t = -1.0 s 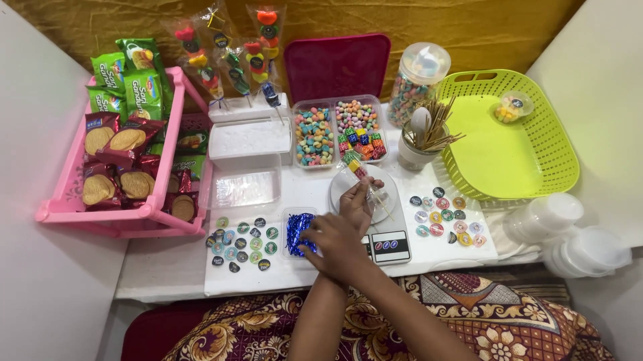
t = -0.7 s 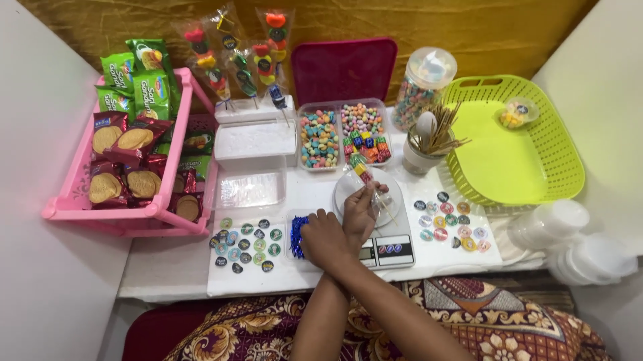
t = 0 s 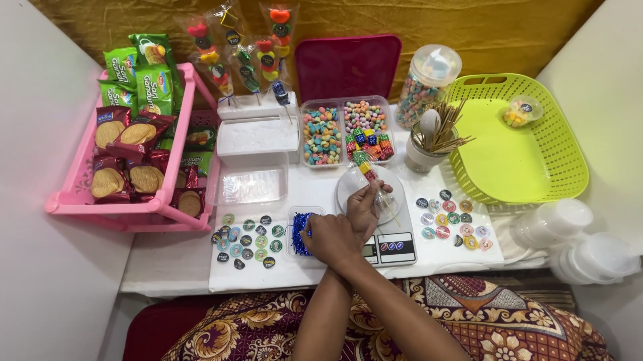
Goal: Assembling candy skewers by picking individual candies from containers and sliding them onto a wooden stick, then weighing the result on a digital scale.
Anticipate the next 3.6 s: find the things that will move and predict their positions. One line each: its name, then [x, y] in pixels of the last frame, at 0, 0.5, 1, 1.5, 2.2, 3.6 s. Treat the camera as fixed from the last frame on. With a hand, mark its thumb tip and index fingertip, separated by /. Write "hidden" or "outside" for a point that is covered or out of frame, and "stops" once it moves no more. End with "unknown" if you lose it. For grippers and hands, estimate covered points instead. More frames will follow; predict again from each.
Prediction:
dice candy skewer in clear wrapper: [370, 174] [370, 175] [372, 175] [380, 175] [394, 180] [393, 178]
blue twist tie: hidden hidden [309, 221] [346, 209] [398, 194] [402, 187]
left hand: [374, 182]/[383, 182] [374, 182]/[383, 182] [376, 182]/[385, 183] [377, 186]/[387, 184] [398, 185]/[402, 192] [395, 188]/[403, 194]
right hand: [307, 232]/[310, 232] [307, 229]/[309, 229] [309, 226]/[309, 225] [365, 193]/[361, 191] [405, 193]/[402, 194] [409, 194]/[405, 184]

